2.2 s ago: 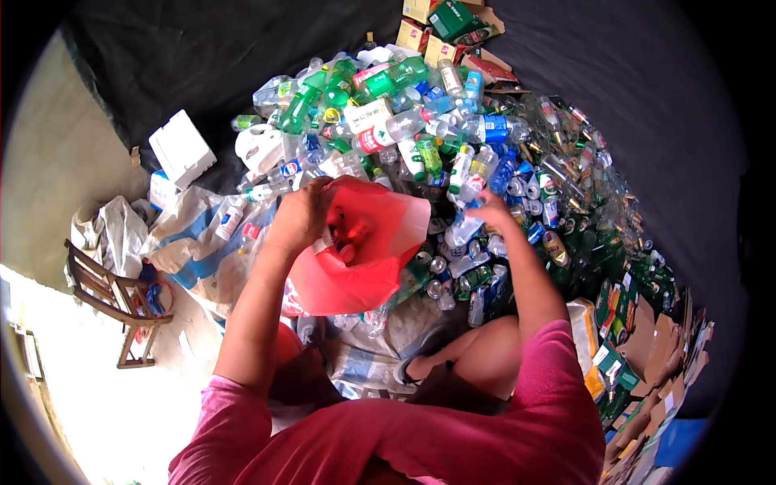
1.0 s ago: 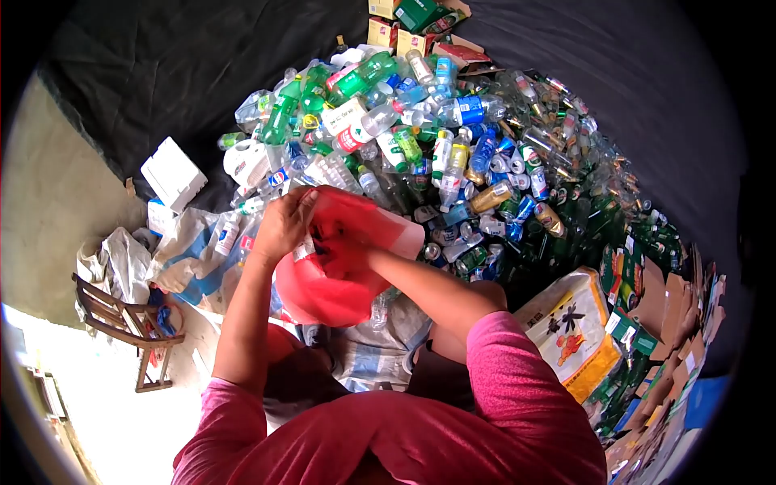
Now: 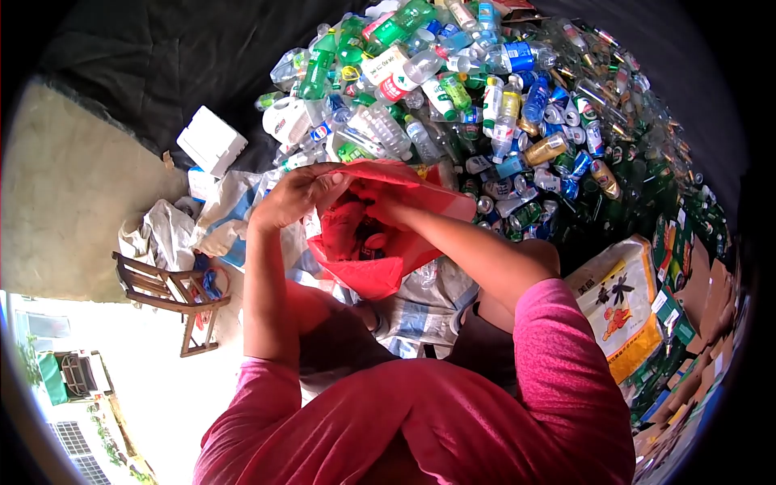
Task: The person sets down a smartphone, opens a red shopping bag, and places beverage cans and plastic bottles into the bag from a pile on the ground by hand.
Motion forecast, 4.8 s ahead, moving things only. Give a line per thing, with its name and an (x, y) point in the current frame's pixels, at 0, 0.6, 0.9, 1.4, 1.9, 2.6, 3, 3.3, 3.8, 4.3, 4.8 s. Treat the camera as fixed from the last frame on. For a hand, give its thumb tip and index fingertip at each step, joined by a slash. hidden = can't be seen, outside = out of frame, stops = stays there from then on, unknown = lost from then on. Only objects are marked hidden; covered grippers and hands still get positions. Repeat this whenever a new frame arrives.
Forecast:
red shopping bag: (382, 230) (357, 205) (358, 199) (388, 199) (392, 184) (381, 197) (377, 211) (376, 218) (390, 226) (389, 233) (356, 206)
white can with blue characters: (500, 188) (500, 188) (500, 188) (500, 188) (500, 188) (512, 187) (488, 139) (404, 194) hidden hidden hidden
left hand: (339, 174)/(350, 174) (287, 139)/(297, 143) (282, 133)/(286, 129) (339, 130)/(336, 127) (338, 127)/(337, 122) (345, 135)/(344, 130) (342, 144)/(341, 139) (345, 152)/(344, 145) (355, 168)/(354, 159) (359, 176)/(366, 170) (290, 137)/(295, 136)
right hand: (356, 205)/(348, 186) (378, 215)/(366, 204) (450, 181)/(445, 174) (557, 164)/(557, 163) (513, 186)/(527, 170) (525, 181)/(537, 175) (522, 139)/(535, 144) (417, 181)/(436, 182) (365, 177)/(371, 168) (358, 181)/(352, 176) (449, 185)/(439, 169)

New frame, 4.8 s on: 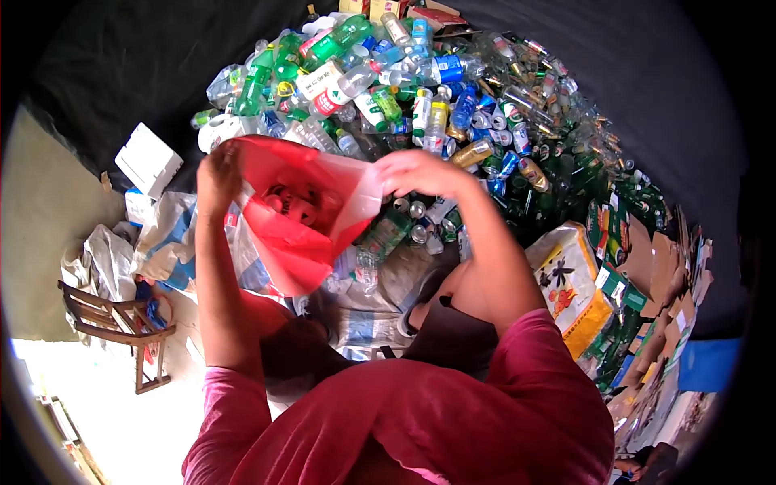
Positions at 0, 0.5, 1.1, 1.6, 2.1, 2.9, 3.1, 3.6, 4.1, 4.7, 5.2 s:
red shopping bag: (301, 212) (316, 194) (330, 175) (325, 182) (321, 214) (348, 211) (340, 211) (299, 199) (308, 191) (316, 193) (302, 200)
tall blue and white can: (441, 209) (441, 209) (441, 209) (436, 196) (422, 147) hidden hidden hidden hidden hidden hidden
left hand: (237, 147)/(240, 146) (262, 132)/(261, 126) (284, 130)/(283, 123) (288, 150)/(289, 136) (289, 153)/(288, 150) (302, 151)/(300, 152) (283, 147)/(286, 148) (220, 135)/(222, 132) (239, 128)/(237, 128) (254, 133)/(251, 131) (257, 131)/(255, 130)
right hand: (389, 185)/(377, 172) (454, 154)/(454, 152) (444, 213)/(431, 200) (442, 205)/(435, 189) (435, 135)/(443, 121) (297, 202)/(296, 195) (307, 205)/(303, 198) (363, 172)/(362, 163) (394, 165)/(392, 155) (390, 171)/(389, 162) (394, 171)/(390, 160)

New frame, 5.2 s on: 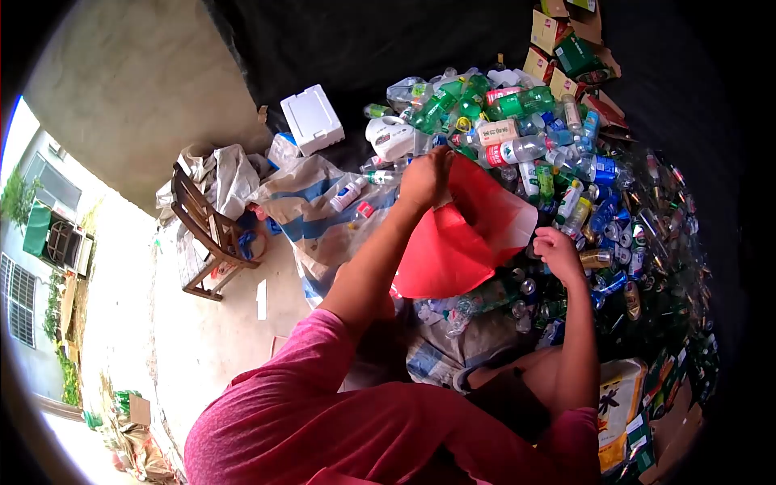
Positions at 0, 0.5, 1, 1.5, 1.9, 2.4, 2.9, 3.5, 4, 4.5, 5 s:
red shopping bag: (461, 230) (459, 232) (458, 231) (458, 230) (462, 233) (467, 233) (483, 228) (492, 223) (467, 243) (459, 227) (423, 207)
green beer can: (555, 308) (555, 308) (555, 308) (555, 308) (555, 308) (555, 308) (555, 308) (561, 289) (519, 243) hidden hidden
left hand: (453, 155)/(448, 153) (453, 157)/(448, 154) (454, 158)/(449, 154) (454, 158)/(449, 155) (454, 158)/(449, 155) (455, 157)/(450, 153) (465, 159)/(460, 154) (469, 181)/(467, 173) (469, 192)/(469, 181) (438, 155)/(436, 152) (385, 151)/(385, 142)
right hand: (537, 244)/(537, 233) (536, 243)/(535, 233) (538, 242)/(537, 232) (538, 242)/(538, 231) (543, 240)/(544, 228) (644, 247)/(643, 239) (564, 317)/(568, 303) (557, 293)/(568, 280) (527, 235)/(533, 223) (516, 219)/(526, 208) (472, 209)/(473, 208)

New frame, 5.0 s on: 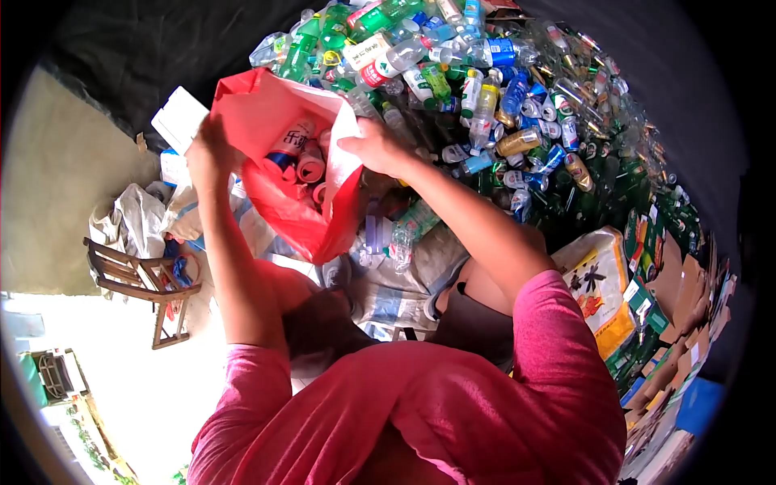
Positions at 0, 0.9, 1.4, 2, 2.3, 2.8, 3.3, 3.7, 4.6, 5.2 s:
red shopping bag: (295, 164) (317, 157) (361, 175) (387, 162) (391, 148) (372, 171) (356, 198) (344, 193) (369, 192) (383, 174)
dark green can: hidden hidden hidden hidden hidden (468, 168) (390, 180) hidden hidden hidden
left hand: (232, 126)/(231, 117) (231, 103)/(227, 94) (314, 113)/(314, 103) (340, 114)/(362, 90) (359, 124)/(374, 110) (335, 110)/(335, 104) (336, 130)/(339, 124) (325, 133)/(329, 125) (335, 114)/(334, 116) (346, 130)/(344, 128)
right hand: (347, 141)/(352, 139) (389, 132)/(388, 121) (445, 136)/(444, 134) (444, 182)/(456, 174) (434, 178)/(449, 171) (462, 167)/(477, 170) (381, 180)/(378, 174) (334, 183)/(335, 171) (476, 218)/(480, 213) (448, 221)/(460, 209)

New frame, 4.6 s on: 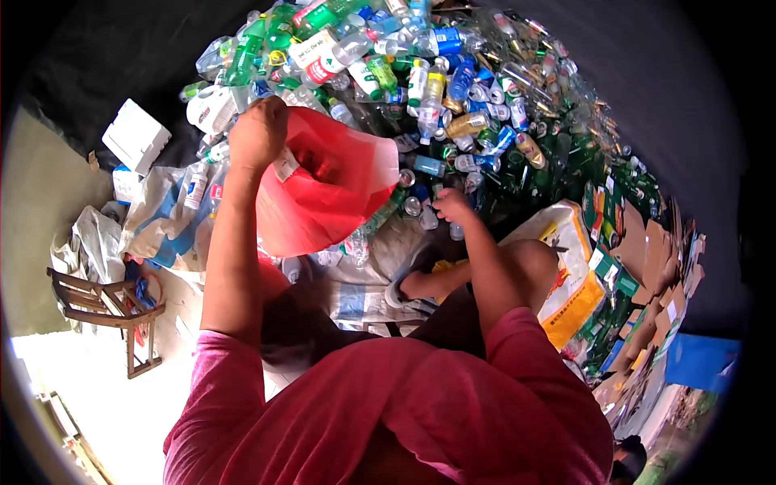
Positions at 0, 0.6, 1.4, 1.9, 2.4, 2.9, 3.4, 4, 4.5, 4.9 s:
red shopping bag: (321, 184) (335, 165) (316, 198) (309, 205) (311, 199) (328, 195) (336, 192) (332, 188) (325, 182) (320, 174)
green and silver can: (412, 206) (406, 203) (362, 168) hidden hidden hidden hidden hidden hidden hidden
left hand: (283, 109)/(282, 111) (295, 124)/(293, 122) (299, 128)/(299, 125) (288, 137)/(290, 129) (268, 125)/(269, 122) (274, 117)/(276, 114) (285, 112)/(286, 110) (289, 113)/(287, 112) (270, 105)/(270, 103) (256, 102)/(256, 101)
right hand: (431, 204)/(435, 199) (403, 210)/(414, 197) (365, 168)/(368, 158) (295, 187)/(298, 181) (329, 171)/(327, 165) (475, 175)/(479, 170) (443, 204)/(441, 191) (438, 207)/(437, 195) (479, 174)/(482, 165) (454, 131)/(454, 124)

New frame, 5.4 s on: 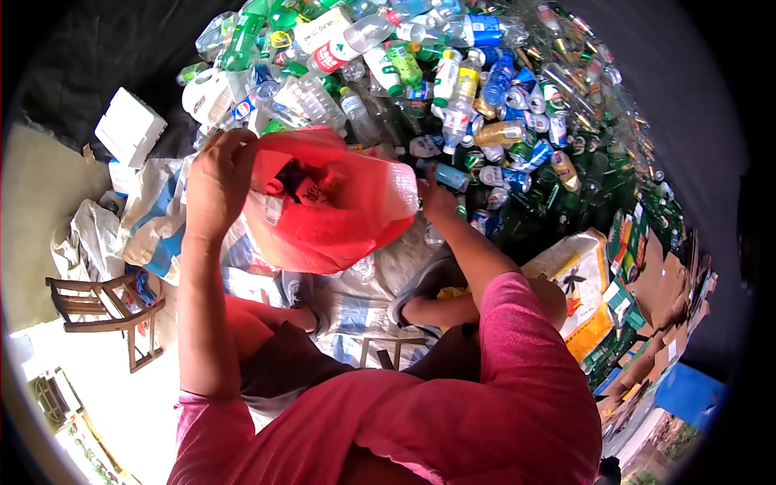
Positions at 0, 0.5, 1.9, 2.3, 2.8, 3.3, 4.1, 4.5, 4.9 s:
red shopping bag: (330, 204) (330, 216) (229, 257) (240, 252) (305, 260) (328, 245) (329, 246) (334, 277) (314, 291)
dark can with silver top: (423, 190) (435, 175) hidden hidden hidden hidden hidden hidden hidden
navy and white beer can: (434, 232) (434, 232) (434, 232) (434, 232) (434, 232) (434, 232) (441, 224) (447, 228) (375, 267)
left hand: (247, 147)/(251, 138) (297, 175)/(304, 150) (286, 228)/(290, 194) (298, 221)/(305, 192) (304, 209)/(309, 192) (314, 201)/(319, 175) (326, 224)/(335, 201) (298, 240)/(304, 188) (241, 250)/(260, 195)
right hand: (424, 192)/(417, 179) (431, 184)/(441, 170) (323, 188)/(327, 173) (317, 187)/(320, 175) (467, 204)/(472, 199) (427, 236)/(435, 231) (432, 225)/(442, 228) (451, 239)/(459, 235) (393, 280)/(401, 263)

